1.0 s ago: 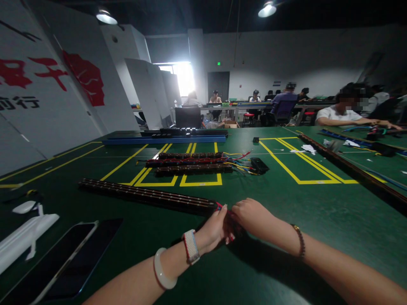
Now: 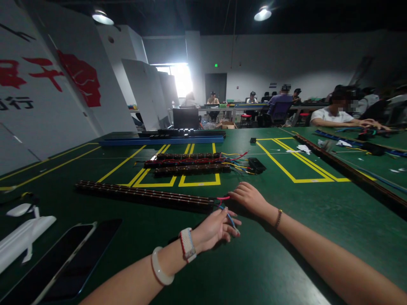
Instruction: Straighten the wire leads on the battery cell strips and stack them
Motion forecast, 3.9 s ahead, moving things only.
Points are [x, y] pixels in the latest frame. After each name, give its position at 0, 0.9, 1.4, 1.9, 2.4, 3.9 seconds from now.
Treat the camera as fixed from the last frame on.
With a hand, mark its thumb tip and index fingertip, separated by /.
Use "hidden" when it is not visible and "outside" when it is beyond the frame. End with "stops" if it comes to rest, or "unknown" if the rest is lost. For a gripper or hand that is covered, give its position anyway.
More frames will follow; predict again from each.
left hand: [227, 207]/[234, 215] [229, 206]/[232, 225] [226, 205]/[229, 212] [225, 201]/[228, 210] [224, 204]/[230, 216] [224, 204]/[230, 220]
right hand: [234, 198]/[229, 195] [232, 200]/[227, 194] [228, 211]/[230, 203] [229, 213]/[228, 213] [226, 216]/[233, 214] [236, 195]/[230, 192]

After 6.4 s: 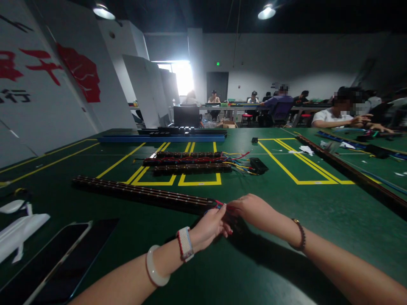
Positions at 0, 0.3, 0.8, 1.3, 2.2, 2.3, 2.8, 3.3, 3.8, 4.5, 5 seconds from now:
left hand: [229, 205]/[231, 215] [229, 208]/[233, 220] [227, 209]/[233, 216] [227, 208]/[227, 225] [228, 204]/[228, 224] [228, 205]/[229, 219] [226, 202]/[230, 209] [226, 202]/[225, 215] [226, 204]/[225, 218] [227, 206]/[230, 221] [226, 205]/[232, 214]
right hand: [234, 211]/[230, 211] [235, 202]/[229, 200] [232, 202]/[227, 198] [233, 202]/[227, 197] [227, 222]/[226, 201] [227, 217]/[228, 204] [229, 209]/[227, 207] [226, 222]/[224, 213] [226, 217]/[230, 214] [233, 202]/[224, 197] [233, 203]/[225, 196]

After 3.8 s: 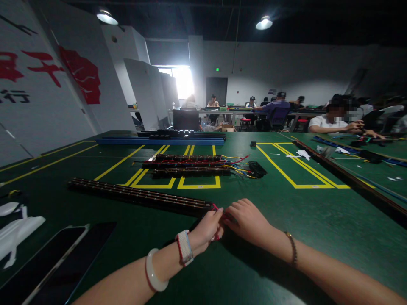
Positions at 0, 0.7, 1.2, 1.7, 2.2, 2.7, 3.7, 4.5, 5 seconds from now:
left hand: [225, 207]/[224, 222] [226, 210]/[229, 225] [225, 208]/[231, 218] [228, 210]/[229, 230] [224, 204]/[226, 226] [229, 207]/[231, 216] [227, 207]/[226, 223] [227, 208]/[229, 221] [227, 208]/[231, 220]
right hand: [225, 221]/[229, 217] [232, 205]/[223, 200] [232, 206]/[224, 200] [232, 207]/[223, 200] [226, 226]/[227, 204] [229, 214]/[230, 215] [226, 219]/[229, 215] [232, 212]/[227, 206] [230, 211]/[224, 203]

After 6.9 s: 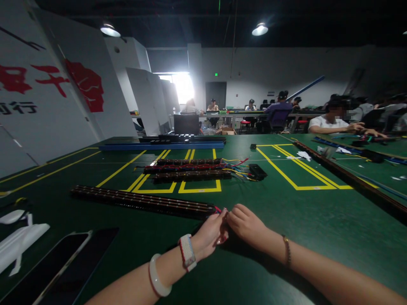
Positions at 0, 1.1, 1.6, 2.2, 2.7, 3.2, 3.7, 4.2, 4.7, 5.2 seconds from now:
left hand: [227, 208]/[228, 220] [228, 211]/[232, 224] [225, 212]/[231, 227] [222, 211]/[230, 225] [228, 213]/[231, 232] [223, 210]/[228, 223] [226, 210]/[230, 219] [227, 212]/[228, 229] [227, 212]/[231, 227] [229, 214]/[234, 228]
right hand: [231, 221]/[228, 222] [231, 223]/[233, 221] [235, 208]/[229, 204] [235, 210]/[228, 206] [231, 217]/[224, 207] [227, 220]/[229, 212] [230, 222]/[228, 222] [225, 226]/[230, 224] [230, 225]/[231, 224] [232, 211]/[225, 207]

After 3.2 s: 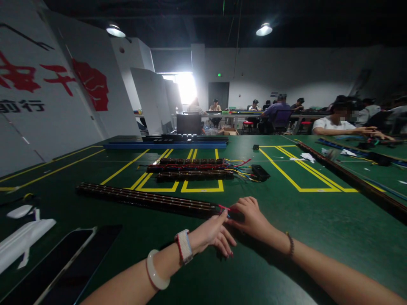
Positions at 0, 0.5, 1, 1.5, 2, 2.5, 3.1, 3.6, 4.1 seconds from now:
left hand: [226, 210]/[230, 223] [229, 211]/[232, 219] [230, 212]/[231, 229] [230, 213]/[233, 227] [231, 214]/[236, 228] [226, 213]/[232, 226] [231, 215]/[227, 233] [228, 208]/[232, 233] [226, 209]/[229, 222]
right hand: [229, 220]/[231, 213] [232, 222]/[230, 222] [228, 226]/[233, 224] [233, 225]/[233, 225] [235, 211]/[227, 207] [234, 211]/[227, 207] [234, 215]/[227, 211] [234, 214]/[227, 211] [231, 221]/[233, 213]

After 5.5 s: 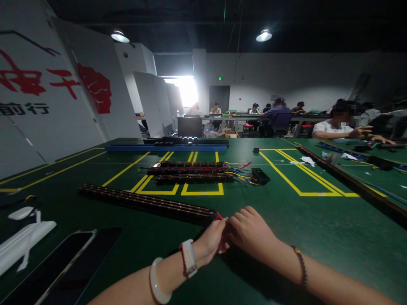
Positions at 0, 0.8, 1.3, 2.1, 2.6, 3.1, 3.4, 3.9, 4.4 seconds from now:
right hand: [229, 232]/[233, 228] [235, 216]/[231, 214] [235, 217]/[229, 212] [227, 236]/[228, 216] [229, 222]/[233, 224] [232, 227]/[228, 226] [227, 227]/[231, 226] [229, 227]/[233, 230] [236, 223]/[233, 220]

